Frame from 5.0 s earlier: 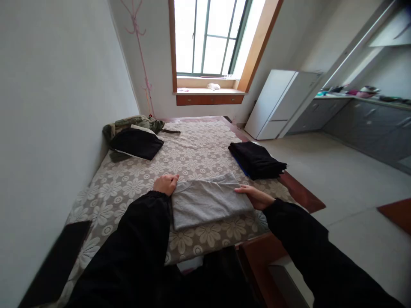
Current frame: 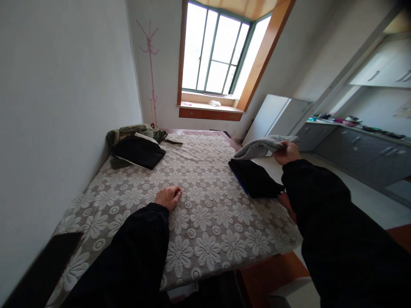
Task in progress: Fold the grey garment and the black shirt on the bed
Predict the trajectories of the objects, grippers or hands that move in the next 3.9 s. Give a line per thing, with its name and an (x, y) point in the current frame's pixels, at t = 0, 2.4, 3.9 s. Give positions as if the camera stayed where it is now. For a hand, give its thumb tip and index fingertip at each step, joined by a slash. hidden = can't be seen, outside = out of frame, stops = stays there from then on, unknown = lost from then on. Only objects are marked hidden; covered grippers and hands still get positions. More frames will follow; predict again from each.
folded grey garment: (265, 145) hidden (266, 176)

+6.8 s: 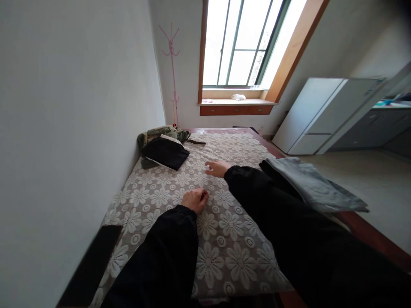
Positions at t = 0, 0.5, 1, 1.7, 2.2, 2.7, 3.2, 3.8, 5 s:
black shirt with patterned band: (166, 153) (165, 149) (204, 194) (206, 190) (212, 186) (210, 187) (211, 209) (224, 215) (232, 254)
left hand: (208, 196)/(207, 196) (203, 197)/(204, 198) (194, 177)/(193, 175) (197, 185)/(193, 180) (155, 172)/(154, 174) (171, 179)/(169, 171) (161, 222)/(159, 222) (188, 254)/(191, 237) (156, 264)/(159, 257)
right hand: (206, 172)/(206, 166) (176, 158)/(173, 157) (238, 186)/(234, 176) (228, 208)/(218, 199) (273, 175)/(275, 171) (255, 182)/(252, 180) (283, 213)/(283, 209) (301, 229)/(300, 227) (342, 275)/(337, 286)

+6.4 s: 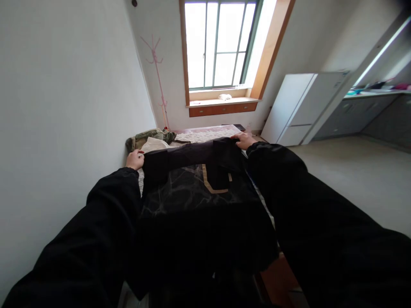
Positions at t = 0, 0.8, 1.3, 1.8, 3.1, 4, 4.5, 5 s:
black shirt with patterned band: (198, 197) (197, 206) (194, 208) (193, 209) (190, 205) stops
left hand: (146, 156)/(146, 154) (153, 183)/(152, 182) unknown
right hand: (236, 142)/(231, 141) (244, 169)/(248, 154) (229, 177)/(226, 175) (223, 160)/(222, 157) (212, 153)/(212, 150) (194, 159)/(195, 155) (244, 222)/(236, 203) (259, 253)/(256, 251)

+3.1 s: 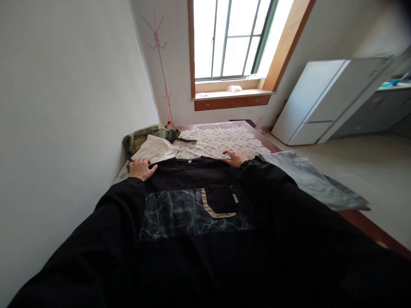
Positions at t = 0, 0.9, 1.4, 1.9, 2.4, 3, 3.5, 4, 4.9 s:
black shirt with patterned band: (196, 227) (195, 225) (195, 225) (197, 224) (200, 248) (194, 229) (199, 235) (201, 239) (202, 246)
left hand: (157, 165)/(151, 165) (177, 166)/(176, 162) (152, 257)/(156, 231) outside outside outside outside unknown
right hand: (223, 160)/(223, 155) (201, 166)/(202, 161) (270, 266)/(260, 237) outside/(283, 301) outside/(345, 304) outside/(301, 307) outside outside outside

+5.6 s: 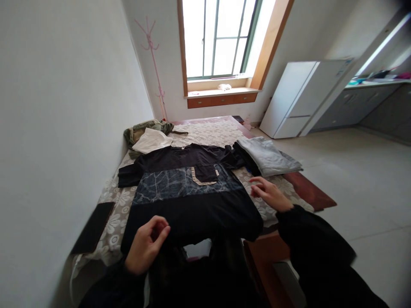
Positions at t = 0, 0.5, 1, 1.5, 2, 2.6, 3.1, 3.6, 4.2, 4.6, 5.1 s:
black shirt with patterned band: (187, 193) (184, 186) (180, 178) (178, 178) (179, 179) (179, 178) (181, 176) (181, 172) (177, 177) stops
left hand: (169, 229)/(166, 230) (222, 171)/(221, 169) (224, 168)/(222, 160) (216, 161)/(218, 155) (219, 164)/(221, 160) (217, 162)/(218, 156) (218, 157)/(220, 151) unknown
right hand: (250, 189)/(247, 185) (236, 168)/(236, 165) (225, 170)/(222, 164) (230, 169)/(229, 164) (232, 168)/(230, 168) (231, 155)/(230, 150) (234, 157)/(240, 146) (220, 164)/(218, 155) (228, 173)/(228, 164) (232, 171)/(233, 170) (235, 171)/(236, 171)

